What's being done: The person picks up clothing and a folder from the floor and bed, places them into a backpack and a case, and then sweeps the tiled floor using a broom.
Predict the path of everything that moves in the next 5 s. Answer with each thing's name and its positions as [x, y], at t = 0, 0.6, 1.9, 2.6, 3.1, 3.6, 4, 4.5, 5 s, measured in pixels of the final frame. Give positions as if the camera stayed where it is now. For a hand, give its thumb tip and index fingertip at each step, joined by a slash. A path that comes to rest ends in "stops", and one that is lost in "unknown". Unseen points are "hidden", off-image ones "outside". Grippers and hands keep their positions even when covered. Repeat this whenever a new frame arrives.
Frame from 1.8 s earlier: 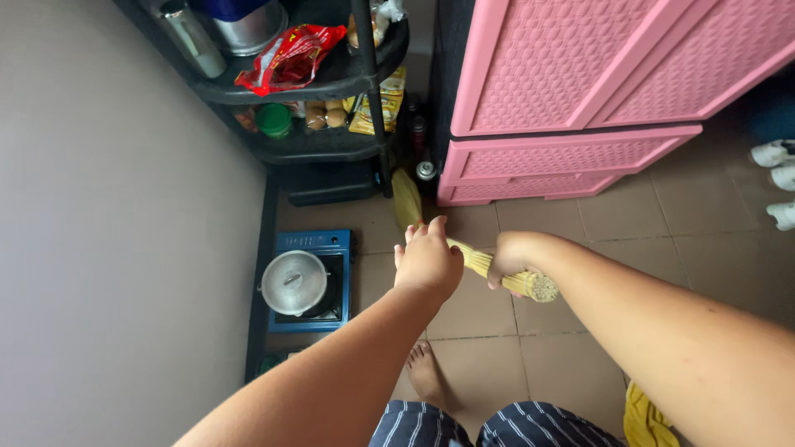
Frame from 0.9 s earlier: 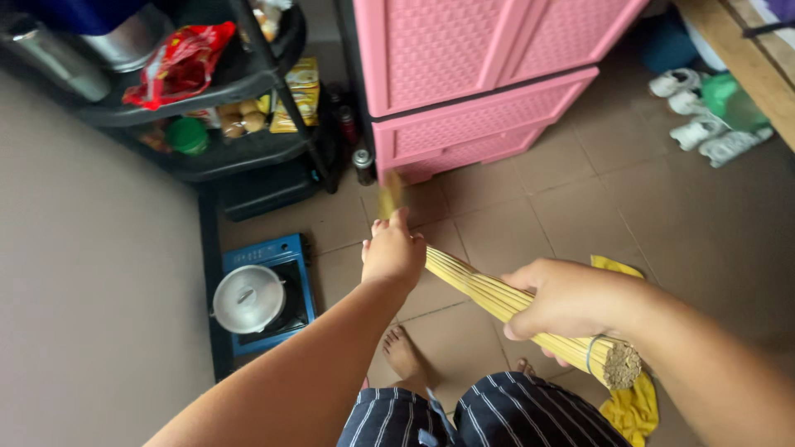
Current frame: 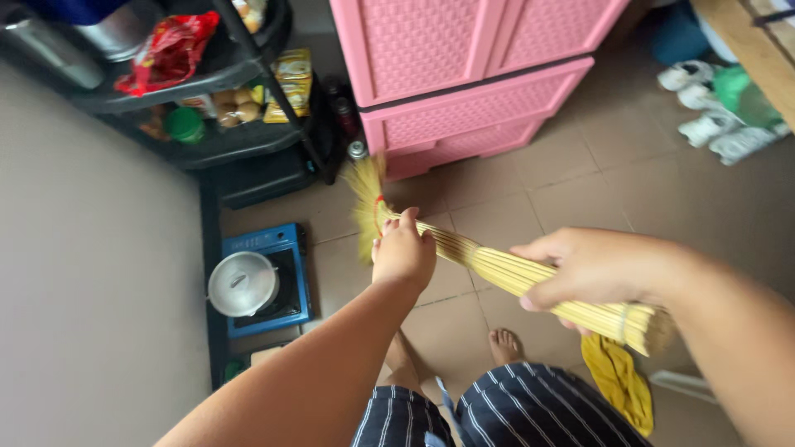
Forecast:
yellow straw broom: [452, 246] [554, 298] [508, 236] [539, 232] [412, 167] [512, 226] [465, 183] [502, 334] [460, 309]
left hand: [427, 234]/[413, 209] [501, 303]/[478, 281] [535, 345]/[497, 324] [513, 277]/[477, 270] [511, 292]/[476, 289] [506, 270]/[472, 267] [502, 268]/[468, 261] [456, 313]/[430, 296] [429, 325]/[404, 302]
right hand: [518, 305]/[505, 266] [632, 299]/[634, 309] [579, 261]/[581, 255] [617, 154]/[566, 174] [467, 142]/[458, 140] [615, 116]/[560, 139] [560, 142]/[519, 139] [577, 277]/[527, 282] [544, 272]/[496, 273]

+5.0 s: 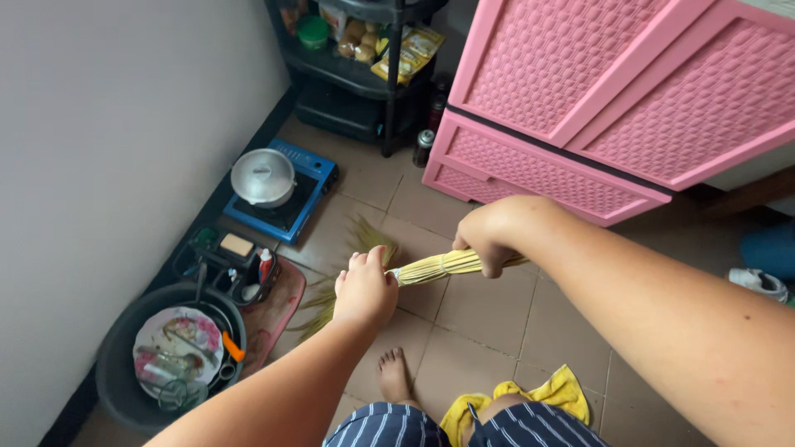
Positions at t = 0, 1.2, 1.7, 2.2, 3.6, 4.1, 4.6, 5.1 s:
yellow straw broom: [420, 269] [278, 76] [244, 40] [219, 26] [191, 45] [189, 35] [200, 42] [216, 48]
left hand: [389, 278]/[381, 251] [301, 82]/[289, 95] [264, 49]/[249, 59] [241, 40]/[224, 50] [218, 54]/[197, 65] [219, 49]/[195, 60] [227, 54]/[200, 62] [241, 64]/[192, 63]
right hand: [501, 276]/[465, 264] [358, 42]/[355, 49] [329, 40]/[323, 44] [316, 51]/[304, 52] [312, 42]/[306, 48] [329, 26]/[325, 33] [332, 33]/[328, 42] [281, 50]/[248, 40]

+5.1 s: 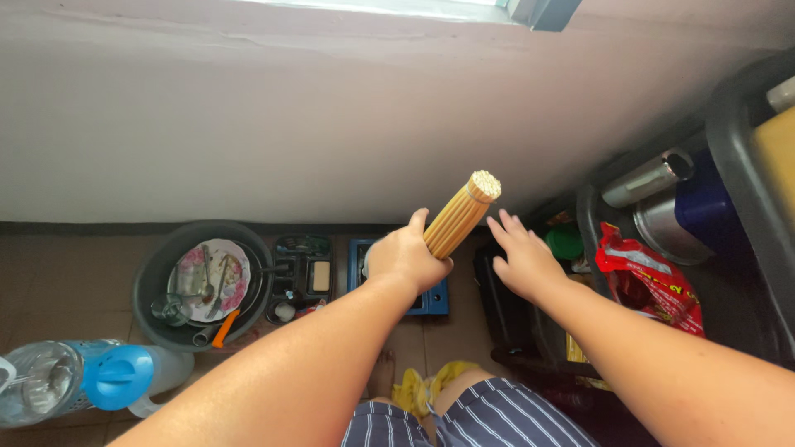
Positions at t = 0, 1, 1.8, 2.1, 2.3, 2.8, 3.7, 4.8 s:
yellow straw broom: [450, 227] [484, 264] [550, 279] [635, 439] outside outside outside outside
left hand: [446, 265]/[421, 207] [480, 297]/[463, 239] [536, 314]/[528, 266] outside/[609, 411] outside outside outside outside
right hand: [500, 261]/[492, 221] [550, 338]/[558, 297] [569, 375]/[571, 349] [630, 427]/[573, 436] outside outside outside outside

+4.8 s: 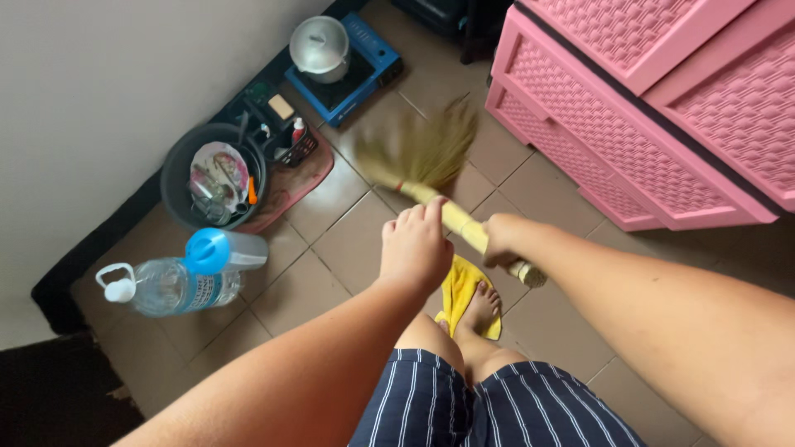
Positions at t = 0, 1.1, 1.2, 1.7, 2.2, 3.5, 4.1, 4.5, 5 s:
yellow straw broom: [432, 199] [470, 229] [465, 225] [526, 282] [517, 296] outside outside outside outside
left hand: [441, 241]/[440, 199] [468, 181]/[492, 173] [463, 183]/[489, 170] [499, 221]/[533, 214] [569, 282]/[601, 273] outside outside outside outside
right hand: [489, 266]/[490, 250] [482, 270]/[475, 286] [478, 267]/[470, 277] [509, 343]/[503, 345] [520, 379]/[515, 350] outside outside outside outside

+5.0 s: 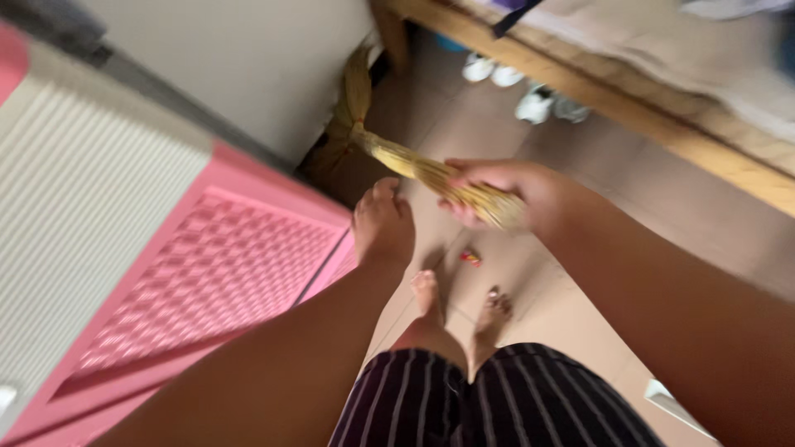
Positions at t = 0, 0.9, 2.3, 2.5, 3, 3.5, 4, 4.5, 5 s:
yellow straw broom: [397, 158] [429, 124] [550, 234] [564, 247] [518, 234] [529, 226] [620, 244] [655, 305] [656, 347]
left hand: [400, 197]/[394, 181] [427, 141]/[415, 115] [491, 178]/[496, 146] [500, 191]/[510, 161] [546, 198]/[553, 176] [555, 198]/[568, 172] [575, 199]/[592, 184] [658, 283]/[685, 271] [636, 278]/[663, 279]
right hand: [449, 185]/[436, 168] [474, 128]/[475, 130] [587, 281]/[573, 289] [595, 310]/[580, 310] [515, 259]/[516, 240] [557, 265]/[548, 273] [609, 294]/[597, 294] [656, 337]/[638, 339] [625, 383]/[603, 367]

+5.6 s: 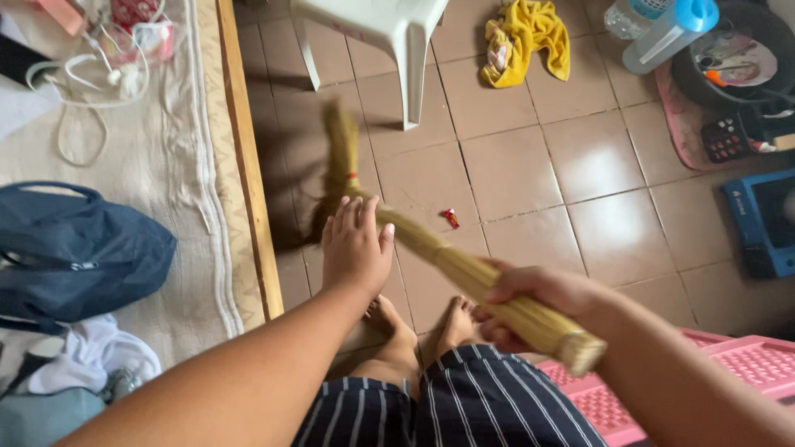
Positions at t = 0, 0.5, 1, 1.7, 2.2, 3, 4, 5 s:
yellow straw broom: [416, 236] [460, 222] [519, 232] [580, 216] [521, 266] [486, 218] [545, 227] [601, 271]
left hand: [388, 226]/[373, 196] [411, 228]/[395, 197] [466, 260]/[457, 218] [497, 255]/[495, 216] [480, 223]/[489, 192] [442, 208]/[452, 181] [495, 247]/[515, 223] [651, 252]/[668, 229]
right hand: [493, 289]/[463, 262] [524, 243]/[519, 257] [644, 282]/[598, 255] [627, 264]/[627, 259] [638, 379]/[597, 326] [534, 254]/[520, 265] [510, 350]/[549, 316] [581, 308]/[574, 311]

